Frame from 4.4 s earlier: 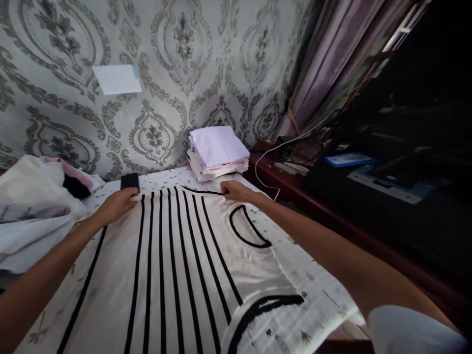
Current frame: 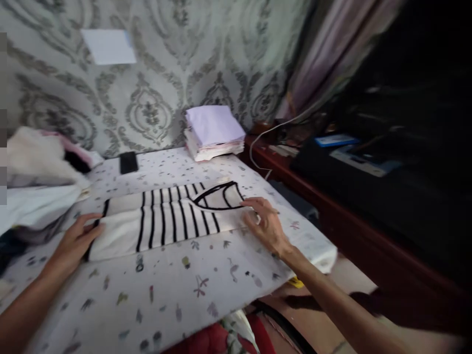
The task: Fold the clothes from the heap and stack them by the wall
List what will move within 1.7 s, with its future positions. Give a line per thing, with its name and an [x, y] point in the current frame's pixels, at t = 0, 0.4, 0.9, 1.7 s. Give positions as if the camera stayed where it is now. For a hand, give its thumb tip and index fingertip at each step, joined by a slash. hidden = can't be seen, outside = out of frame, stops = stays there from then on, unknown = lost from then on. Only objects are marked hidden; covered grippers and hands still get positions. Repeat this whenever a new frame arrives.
right hand: [242, 214]/[237, 207] [180, 204]/[177, 199] [180, 200]/[178, 198] [173, 219]/[171, 204]

